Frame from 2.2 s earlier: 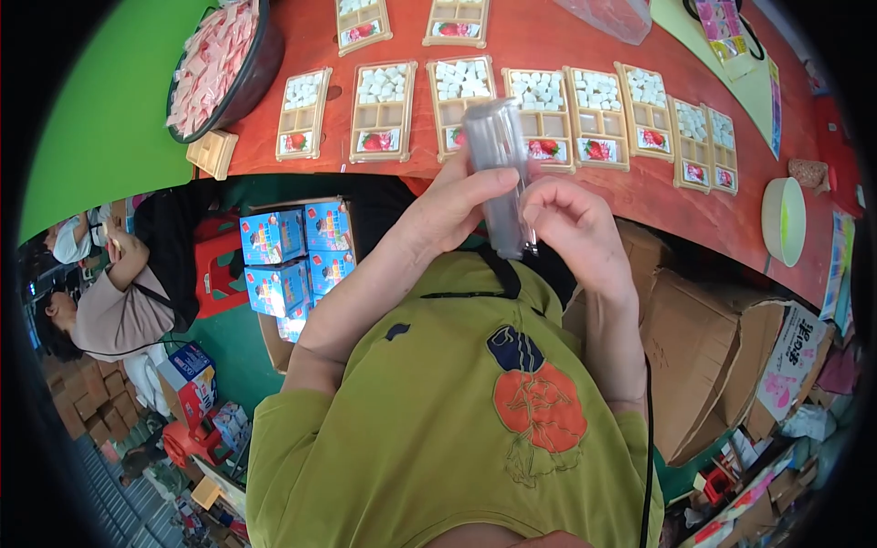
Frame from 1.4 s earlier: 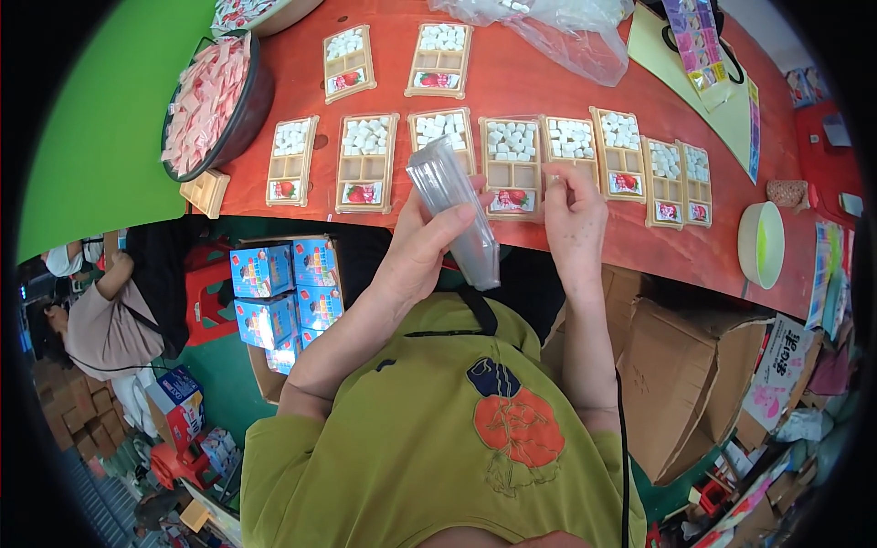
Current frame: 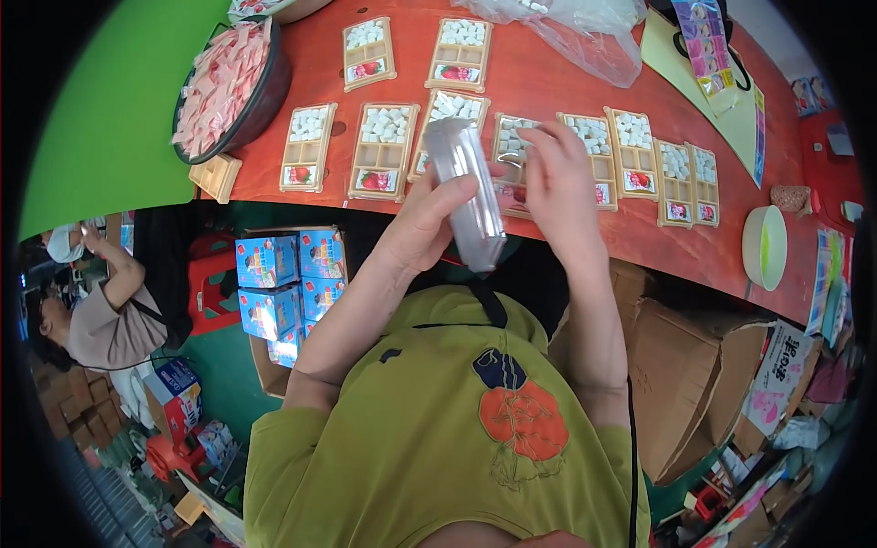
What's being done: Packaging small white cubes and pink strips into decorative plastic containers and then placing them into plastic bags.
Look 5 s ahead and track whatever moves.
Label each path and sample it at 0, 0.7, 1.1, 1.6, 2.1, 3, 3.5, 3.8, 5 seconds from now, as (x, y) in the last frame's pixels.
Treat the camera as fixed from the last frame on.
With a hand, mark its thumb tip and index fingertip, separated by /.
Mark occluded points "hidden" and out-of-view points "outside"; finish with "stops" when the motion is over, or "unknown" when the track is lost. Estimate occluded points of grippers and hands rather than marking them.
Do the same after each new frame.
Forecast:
stack of clear plastic lids: (466, 195) (522, 203) (553, 203) (560, 200) (534, 190) (556, 188) (574, 185) (575, 186) (618, 178)
clear plastic lid: hidden hidden (597, 193) (581, 154) (583, 149) (580, 150) (595, 149) stops
left hand: (473, 171)/(484, 155) (541, 188)/(552, 175) (583, 198)/(571, 169) (587, 193)/(572, 168) (557, 178)/(547, 155) (584, 172)/(573, 156) (597, 161)/(597, 173) (602, 167)/(593, 162) (643, 160)/(628, 161)
right hand: (523, 159)/(517, 135) (541, 232)/(536, 238) (633, 194)/(630, 196) (619, 171)/(615, 160) (612, 163)/(601, 156) (591, 173)/(600, 170) (591, 217)/(581, 219) (587, 217)/(580, 218) (644, 175)/(647, 183)

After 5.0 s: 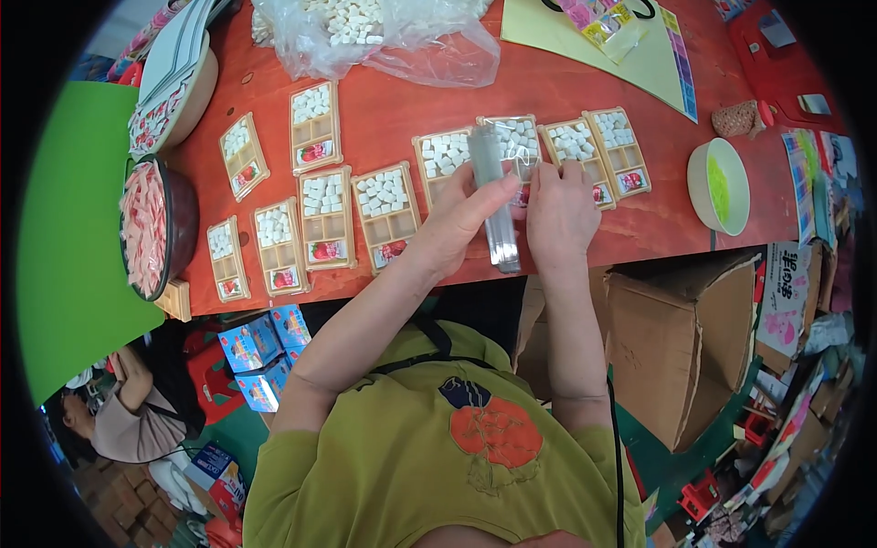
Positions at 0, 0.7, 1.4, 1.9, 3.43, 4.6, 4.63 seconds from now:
stack of clear plastic lids: (495, 197) (491, 211) (543, 202) (556, 211) (513, 216) (514, 205) (521, 203)
tan tray of white cubes: (578, 162) (578, 162) (576, 166) (571, 174) (560, 170) (570, 181) (570, 181)
left hand: (508, 173)/(508, 169) (500, 186)/(525, 186) (569, 186)/(559, 167) (580, 199)/(568, 181) (531, 200)/(527, 178) (541, 192)/(525, 168) (550, 190)/(532, 166)
right hand: (538, 173)/(546, 178) (511, 236)/(501, 242) (622, 173)/(618, 171) (598, 184)/(601, 183) (549, 161)/(568, 134) (558, 218)/(556, 218) (574, 214)/(571, 213)

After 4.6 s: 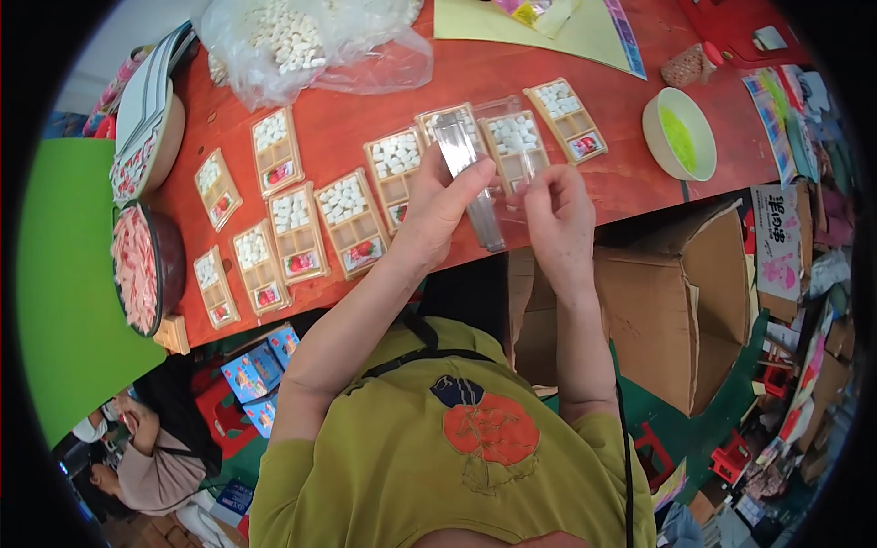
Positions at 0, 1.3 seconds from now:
clear plastic lid: (510, 155) (565, 118)
right hand: (525, 184)/(523, 183) (580, 103)/(594, 88)

